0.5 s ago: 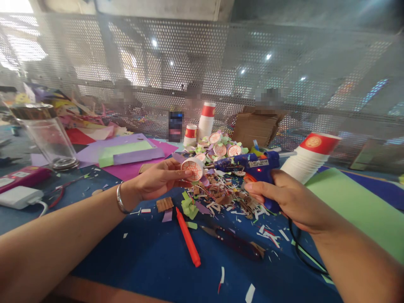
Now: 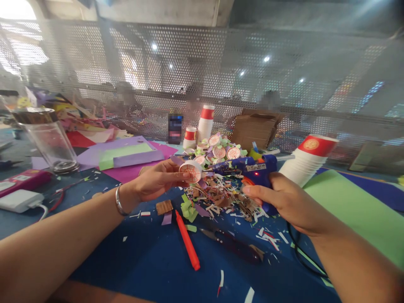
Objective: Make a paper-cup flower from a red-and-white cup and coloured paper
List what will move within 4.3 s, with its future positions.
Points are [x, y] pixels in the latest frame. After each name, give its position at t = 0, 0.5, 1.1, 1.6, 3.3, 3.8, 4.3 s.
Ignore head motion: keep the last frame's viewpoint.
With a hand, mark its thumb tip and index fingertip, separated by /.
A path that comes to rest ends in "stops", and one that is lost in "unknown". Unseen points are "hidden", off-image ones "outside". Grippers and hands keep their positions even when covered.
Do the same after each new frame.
paper-cup flower with purple petal: [190, 173] [192, 179] [193, 183] [192, 184] [189, 172] stops
blue hot glue gun: [257, 167] [256, 169] [255, 171] [254, 172] [268, 182] [265, 189] [258, 203]
left hand: [193, 176]/[189, 178] [194, 182]/[195, 182] [196, 186]/[196, 186] [193, 187]/[194, 187] [190, 175]/[188, 174] [189, 174]/[192, 171] [189, 176]/[192, 173]

